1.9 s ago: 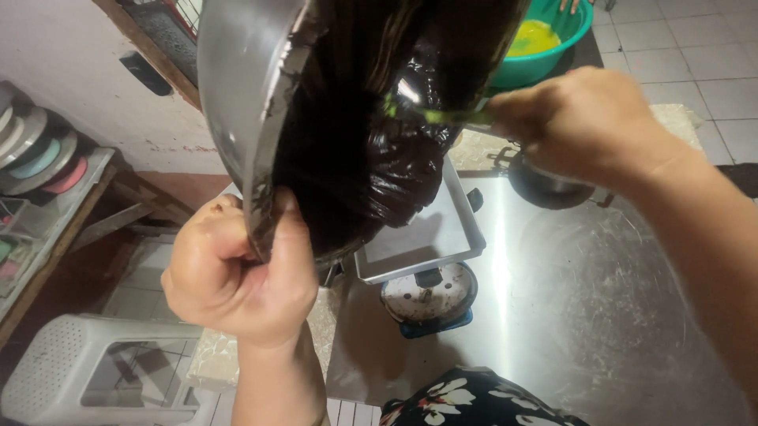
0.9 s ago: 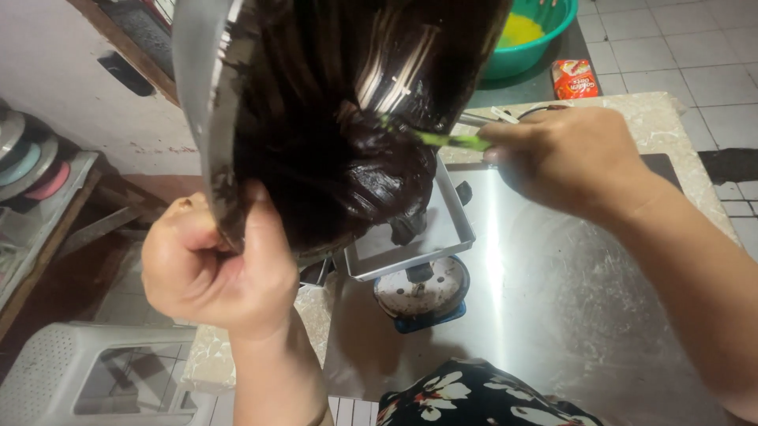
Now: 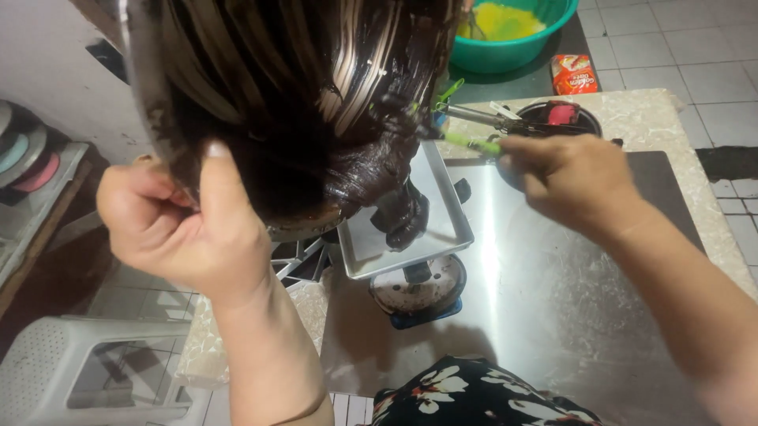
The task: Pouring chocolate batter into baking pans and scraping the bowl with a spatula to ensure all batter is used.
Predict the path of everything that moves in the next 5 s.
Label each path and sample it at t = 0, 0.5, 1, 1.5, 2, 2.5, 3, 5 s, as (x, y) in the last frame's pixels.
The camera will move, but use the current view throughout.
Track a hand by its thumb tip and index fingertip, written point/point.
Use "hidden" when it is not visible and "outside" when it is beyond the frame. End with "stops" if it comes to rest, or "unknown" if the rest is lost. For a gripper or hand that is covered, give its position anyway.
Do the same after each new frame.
large metal mixing bowl: (290, 83) (269, 57) (266, 62) (252, 81) (251, 79) (256, 76) (229, 92) (277, 69)
green spatula: (464, 141) (431, 183) (460, 180) (468, 170) (449, 193) (436, 212) (459, 184) outside
left hand: (204, 146)/(179, 210) (194, 120)/(180, 187) (199, 127)/(187, 181) (179, 137)/(159, 190) (187, 132)/(173, 182) (203, 130)/(193, 175) (183, 152)/(163, 205) (184, 151)/(169, 206)
right hand: (505, 159)/(495, 144) (466, 200)/(454, 183) (512, 200)/(505, 191) (511, 196)/(506, 180) (497, 217)/(489, 203) (491, 226)/(483, 213) (512, 204)/(504, 199) outside

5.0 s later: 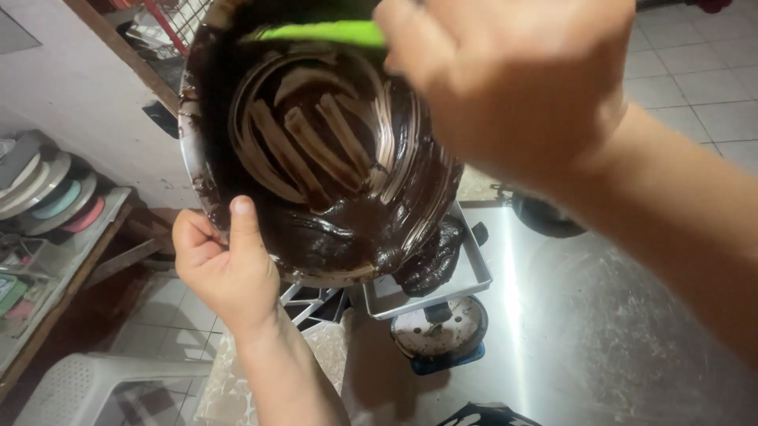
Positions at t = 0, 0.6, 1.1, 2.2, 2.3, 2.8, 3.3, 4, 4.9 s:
large metal mixing bowl: (317, 133) (322, 107) (329, 117) (341, 121) (348, 120) (341, 116) (349, 121) (366, 124) (353, 126)
green spatula: (349, 33) (352, 135) (339, 53) (377, 158) (368, 98) (464, 98) (401, 28) (398, 171) (429, 50)
left hand: (236, 202)/(221, 251) (226, 203)/(205, 236) (240, 205)/(219, 236) (251, 186)/(239, 235) (262, 188)/(247, 237) (264, 195)/(252, 250) (274, 188)/(249, 238) (286, 197)/(271, 250) (305, 203)/(281, 262)
right hand: outside/(454, 67) (394, 121)/(378, 118) (377, 39)/(379, 22) (384, 144)/(383, 134) (374, 76)/(447, 108) (528, 119)/(524, 138) (463, 19)/(430, 10) (453, 145)/(465, 177) (545, 64)/(496, 60)

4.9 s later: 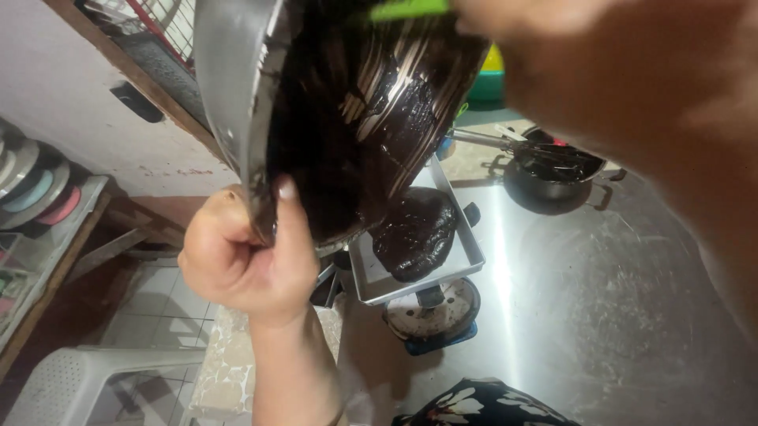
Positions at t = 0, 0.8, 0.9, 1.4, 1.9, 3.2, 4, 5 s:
large metal mixing bowl: (332, 95) (274, 98) (270, 96) (222, 106) (266, 106) (294, 152) (289, 154) (280, 136)
green spatula: (415, 8) (415, 128) (401, 145) (474, 79) (409, 193) (466, 216) (436, 227) (425, 232)
left hand: (282, 182)/(260, 248) (213, 173)/(187, 241) (206, 172)/(186, 239) (164, 192)/(148, 260) (200, 147)/(175, 218) (216, 170)/(214, 180) (201, 180)/(186, 223) (202, 180)/(186, 214)
right hand: (542, 22)/(488, 18) (463, 143)/(455, 133) (450, 157)/(443, 139) (550, 154)/(530, 108) (455, 212)/(442, 197) (533, 237)/(519, 229) (526, 254)/(480, 235) (488, 262)/(470, 245)

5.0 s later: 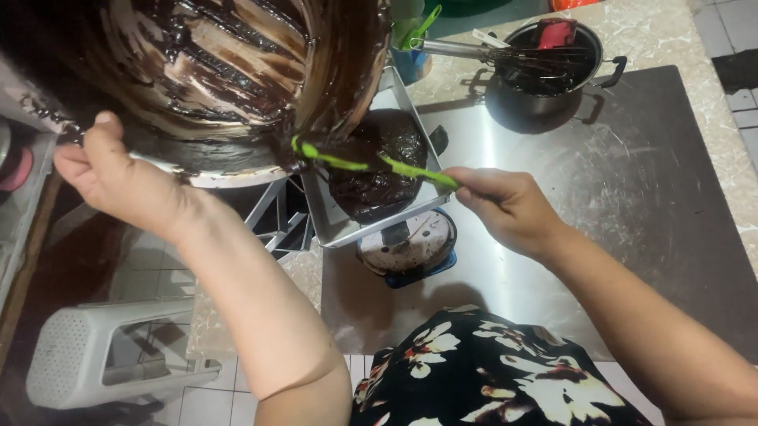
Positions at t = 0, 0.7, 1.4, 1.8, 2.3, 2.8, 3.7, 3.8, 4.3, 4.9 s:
large metal mixing bowl: (195, 59) (197, 75) (130, 44) (155, 35) (159, 45) (137, 45) (118, 49) (113, 51) (91, 47) (130, 55)
green spatula: (388, 164) (432, 147) (382, 112) (384, 160) (403, 167) (350, 129) (383, 171) (384, 171) (391, 171) (370, 160)
left hand: (105, 124)/(95, 167) (96, 129)/(87, 183) (84, 160)/(69, 210) (99, 154)/(86, 195) (106, 157)/(95, 198) (103, 170)/(91, 208) (83, 172)/(74, 209) (81, 174)/(71, 206) (60, 181)/(46, 189) (100, 176)/(90, 213)
right hand: (460, 193)/(440, 175) (510, 165)/(490, 163) (464, 161)/(443, 125) (478, 196)/(426, 168) (515, 193)/(458, 175) (435, 169)/(413, 170) (452, 189)/(436, 198) (454, 189)/(438, 199) (463, 194)/(443, 200) (461, 182)/(420, 162)

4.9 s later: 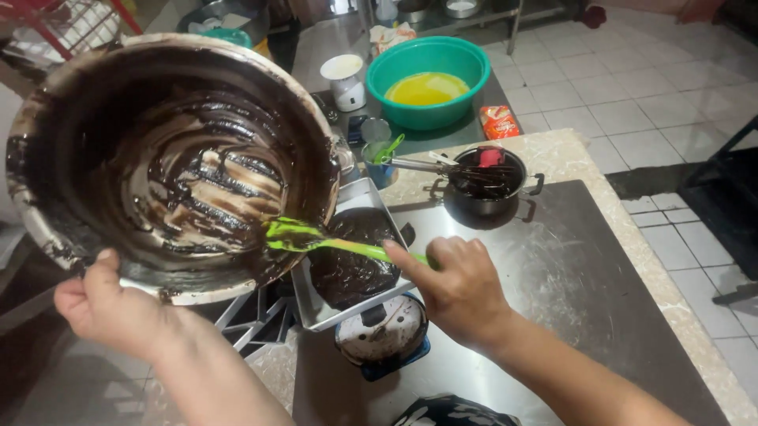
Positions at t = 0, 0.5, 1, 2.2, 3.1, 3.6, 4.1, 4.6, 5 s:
large metal mixing bowl: (175, 169) (182, 190) (419, 200) (563, 303) stops
green spatula: (349, 246) (411, 253) (640, 251) (662, 286) (649, 299) (621, 288) (614, 285) (612, 286) (609, 291)
left hand: (111, 260)/(94, 293) (96, 255)/(90, 275) (301, 176)/(277, 166) (467, 325)/(460, 326) (416, 356)/(418, 361) (402, 375)/(405, 370) (377, 394)/(377, 382) (371, 388)/(373, 379) (362, 389)/(366, 377)
right hand: (421, 263)/(388, 247) (490, 282)/(469, 260) (680, 336)/(673, 302) (699, 365)/(689, 336) (695, 360)/(684, 347) (658, 350)/(656, 335) (655, 346)/(651, 328) (650, 345)/(648, 328) (646, 351)/(646, 332)

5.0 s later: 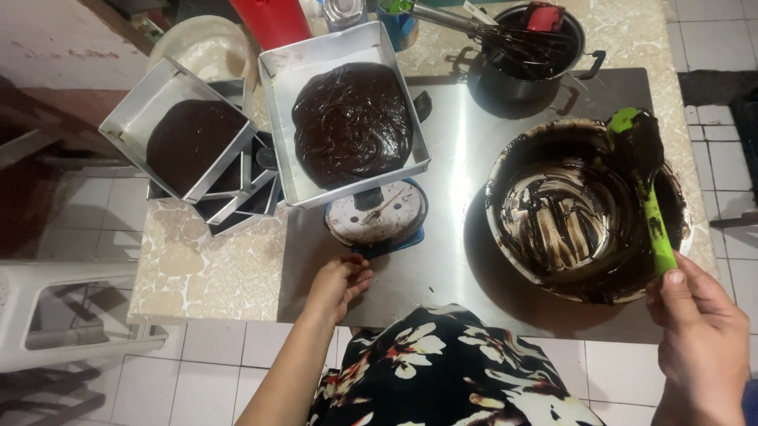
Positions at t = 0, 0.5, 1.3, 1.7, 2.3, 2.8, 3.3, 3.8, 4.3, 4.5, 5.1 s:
large metal mixing bowl: (585, 212) (585, 212) (585, 212) (585, 212) (586, 205) (585, 204) (593, 188) (599, 186) (592, 189) (591, 189) (601, 183)
green spatula: (651, 205) (647, 207) (643, 209) (673, 212) (689, 201) (580, 170) (657, 171) (651, 192) (628, 218) (670, 223) (672, 215)
left hand: (354, 269)/(359, 259) (354, 249)/(368, 232) (268, 209)/(296, 213) (371, 270)/(377, 243) (489, 221)/(484, 206) (485, 219)/(479, 198) (531, 155)/(524, 131) (585, 166)/(616, 129) (574, 169)/(611, 133) (567, 172)/(606, 133) (540, 143)/(566, 109)
right hand: (670, 272)/(675, 253) (668, 275)/(672, 253) (669, 276)/(667, 258) (689, 279)/(691, 261) (705, 258)/(700, 243) (601, 205)/(593, 182) (724, 216)/(698, 185) (675, 243)/(673, 203) (628, 274)/(653, 236) (672, 295)/(698, 248) (689, 241)/(692, 245)

